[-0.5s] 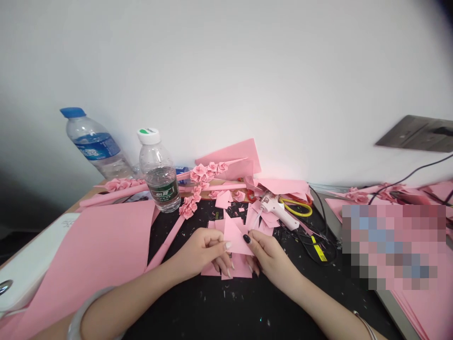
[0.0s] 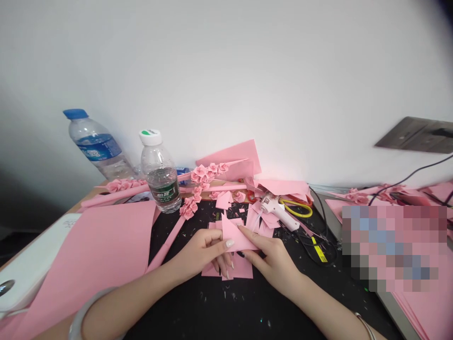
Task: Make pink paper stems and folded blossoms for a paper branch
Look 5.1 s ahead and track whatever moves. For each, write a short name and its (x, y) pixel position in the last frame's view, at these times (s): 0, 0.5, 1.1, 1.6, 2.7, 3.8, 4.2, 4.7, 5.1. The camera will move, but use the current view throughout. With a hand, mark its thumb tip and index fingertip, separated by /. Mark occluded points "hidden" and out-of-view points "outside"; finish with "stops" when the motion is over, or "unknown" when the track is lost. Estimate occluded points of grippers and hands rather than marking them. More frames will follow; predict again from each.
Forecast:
small folded pink paper: (236, 236) (235, 235) (238, 241) (236, 248) (237, 243) (233, 233) (232, 234) (240, 252) (239, 250)
left hand: (233, 241)/(232, 253) (235, 242)/(236, 225) (233, 249)/(233, 250) (235, 246)/(238, 258) (234, 237)/(240, 249) (234, 243)/(244, 238) (238, 250)/(246, 242) (241, 262)/(247, 252) (241, 259)/(248, 255)
right hand: (243, 251)/(237, 226) (249, 242)/(238, 239) (241, 250)/(237, 253) (239, 247)/(240, 257) (253, 247)/(238, 230) (254, 259)/(230, 238) (252, 260)/(228, 240) (244, 259)/(246, 270) (242, 258)/(240, 270)

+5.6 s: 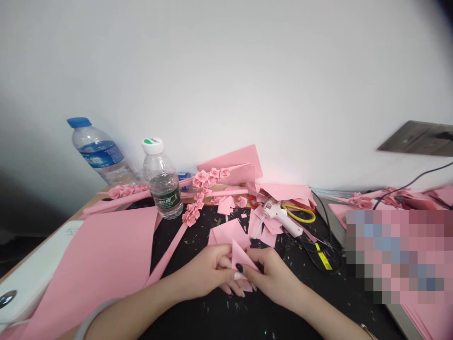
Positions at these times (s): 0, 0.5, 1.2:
small folded pink paper: (241, 259) (240, 255) (247, 268)
left hand: (245, 277)/(248, 267) (242, 266)/(244, 257) (243, 275)/(231, 276)
right hand: (242, 267)/(245, 281) (246, 250)/(260, 270) (243, 262)/(260, 271)

